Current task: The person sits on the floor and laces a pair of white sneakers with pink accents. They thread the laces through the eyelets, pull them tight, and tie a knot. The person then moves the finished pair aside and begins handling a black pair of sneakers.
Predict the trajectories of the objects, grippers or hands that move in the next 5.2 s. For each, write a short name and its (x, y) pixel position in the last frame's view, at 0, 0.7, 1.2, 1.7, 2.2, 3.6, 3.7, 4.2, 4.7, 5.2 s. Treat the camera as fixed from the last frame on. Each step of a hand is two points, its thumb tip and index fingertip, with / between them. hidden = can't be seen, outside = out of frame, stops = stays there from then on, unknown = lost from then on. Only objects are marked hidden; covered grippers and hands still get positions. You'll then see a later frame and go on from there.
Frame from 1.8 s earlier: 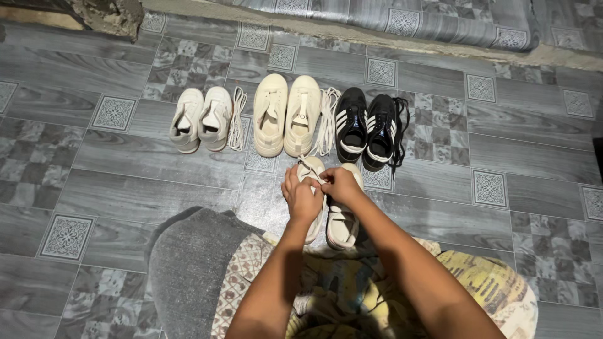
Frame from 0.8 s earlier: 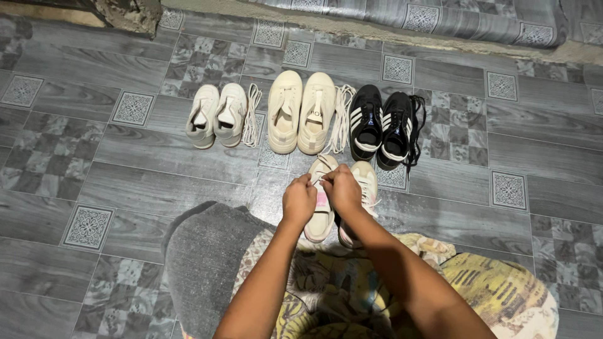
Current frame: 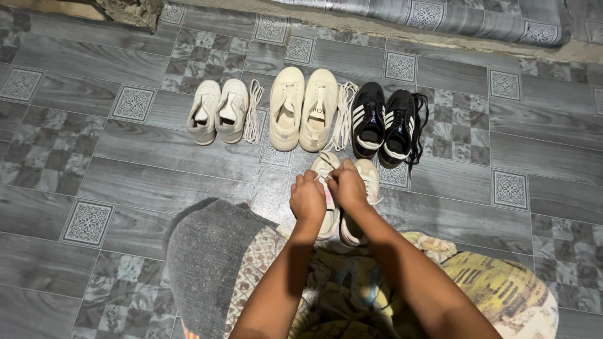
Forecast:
white shoelace of the pink-accented sneaker: (326, 169) (328, 171) (329, 170) (328, 169) (329, 168) (336, 176) (338, 175) (351, 160) (354, 157) (341, 161)
left hand: (317, 180)/(314, 175) (325, 177)/(324, 175) (328, 177)/(326, 174) (328, 176)/(327, 175) (331, 177)/(327, 176) (340, 155)/(336, 153) (347, 152)/(343, 148) (363, 110)/(361, 109) (386, 86)/(383, 89) (349, 69)/(350, 77)
right hand: (327, 179)/(331, 176) (328, 178)/(332, 174) (326, 178)/(333, 176) (328, 177)/(333, 172) (304, 230)/(309, 202) (308, 226)/(313, 193) stops

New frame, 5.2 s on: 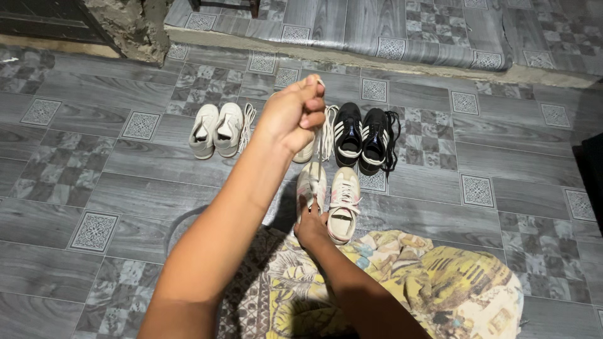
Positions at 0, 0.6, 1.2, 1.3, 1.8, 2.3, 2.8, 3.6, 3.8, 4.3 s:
white shoelace of the pink-accented sneaker: (316, 151) (311, 179) (312, 196) (312, 201) (311, 206) (315, 201) (318, 202) (315, 208) (312, 208) (310, 206)
left hand: (317, 75)/(318, 82) (307, 154)/(312, 154) (294, 195)/(298, 196) (297, 197)/(300, 197) (297, 175)/(301, 172) (306, 173)/(307, 171) (312, 170)/(312, 170) (309, 171)/(306, 169) (308, 172)/(305, 171) (304, 170)/(310, 168)
right hand: (297, 227)/(302, 195) (303, 209)/(306, 201) (325, 191)/(317, 198) (323, 196)/(319, 205) (318, 204)/(321, 205) (316, 176)/(322, 174) (325, 170)/(322, 167) (312, 176)/(318, 177) stops

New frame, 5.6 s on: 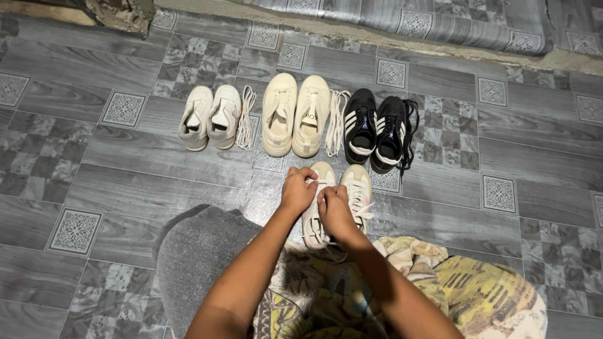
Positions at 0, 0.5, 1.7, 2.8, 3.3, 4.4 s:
white shoelace of the pink-accented sneaker: (318, 218) (320, 223) (318, 226) (327, 214) (333, 185) (323, 179)
left hand: (313, 184)/(312, 178) (303, 195)/(303, 191) (313, 228)/(311, 222) (334, 195)/(334, 205) (321, 157)/(329, 160) (299, 131)/(308, 132)
right hand: (321, 201)/(321, 195) (341, 214)/(341, 208) (318, 247)/(319, 248) (336, 212)/(331, 214) (363, 197)/(354, 205) (390, 174)/(382, 175)

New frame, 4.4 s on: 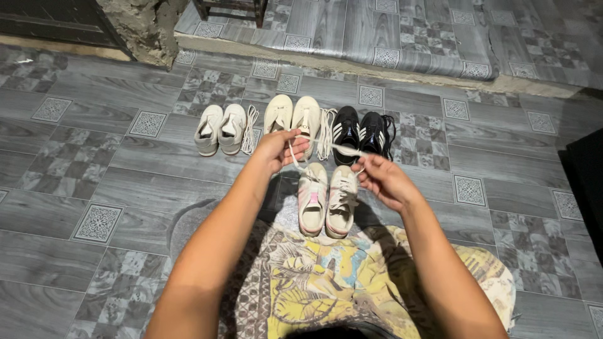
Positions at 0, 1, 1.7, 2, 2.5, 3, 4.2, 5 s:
left hand: (292, 131)/(300, 132) (269, 159)/(273, 155) (255, 130)/(259, 124) (260, 126)/(264, 123) (258, 131)/(259, 128) (267, 126)/(270, 122) (301, 179)/(302, 179) (309, 185)/(312, 177)
right hand: (369, 161)/(362, 163) (358, 138)/(355, 137) (349, 145)/(348, 146) (351, 145)/(348, 146) (353, 146)/(352, 146) (354, 151)/(352, 151) (322, 176)/(327, 174) (313, 185)/(322, 185)

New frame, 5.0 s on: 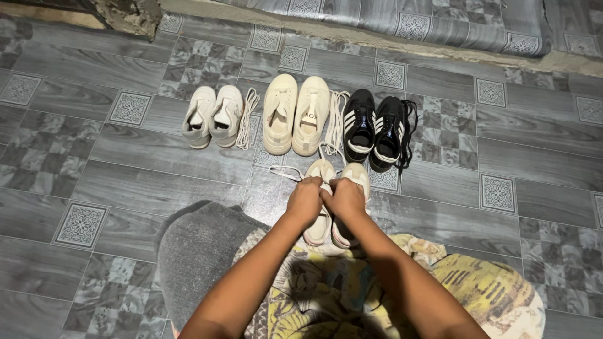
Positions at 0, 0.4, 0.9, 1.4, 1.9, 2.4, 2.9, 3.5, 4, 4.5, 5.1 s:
white shoelace of the pink-accented sneaker: (319, 177) (321, 176) (321, 174) (321, 177) (321, 177) (320, 177) (325, 178) (330, 174) (331, 182) stops
left hand: (317, 192)/(320, 183) (313, 191)/(321, 186) (314, 187)/(316, 186) (320, 187)/(321, 186) (323, 185)/(323, 179) (323, 182)/(322, 182) (323, 185)/(323, 185) (325, 184)/(323, 183) (331, 168)/(331, 164) (340, 145)/(341, 144) (332, 133)/(338, 132)
right hand: (321, 192)/(330, 190) (330, 193)/(331, 185) (331, 194)/(330, 183) (331, 191)/(330, 190) (326, 183)/(329, 181) (327, 187)/(333, 173) (303, 241)/(318, 205) (309, 239)/(308, 205) (306, 238)/(309, 203) stops

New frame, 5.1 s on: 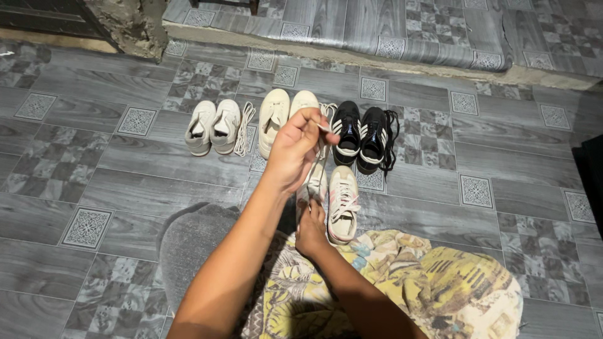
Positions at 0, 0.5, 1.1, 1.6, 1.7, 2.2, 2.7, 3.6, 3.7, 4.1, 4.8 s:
white shoelace of the pink-accented sneaker: (318, 162) (313, 166) (321, 174) (318, 184) (318, 185) (315, 187) (314, 188) (315, 176) (316, 176) (322, 167) (325, 151)
left hand: (315, 121)/(320, 121) (316, 124)/(319, 125) (332, 169)/(325, 167) (318, 189)/(313, 186) (317, 187)/(313, 187) (317, 191)/(311, 191) (307, 177)/(306, 176) (316, 144)/(334, 138) (322, 143)/(338, 135) (307, 128)/(318, 132) (323, 129)/(329, 124)
right hand: (299, 233)/(305, 202) (296, 235)/(305, 200) (297, 233)/(311, 206) (297, 233)/(309, 196) (297, 233)/(308, 197) (293, 231)/(304, 197) (297, 233)/(307, 199) (318, 176)/(320, 172) (320, 170)/(320, 166) (342, 149)/(341, 149) (344, 129)/(340, 125)

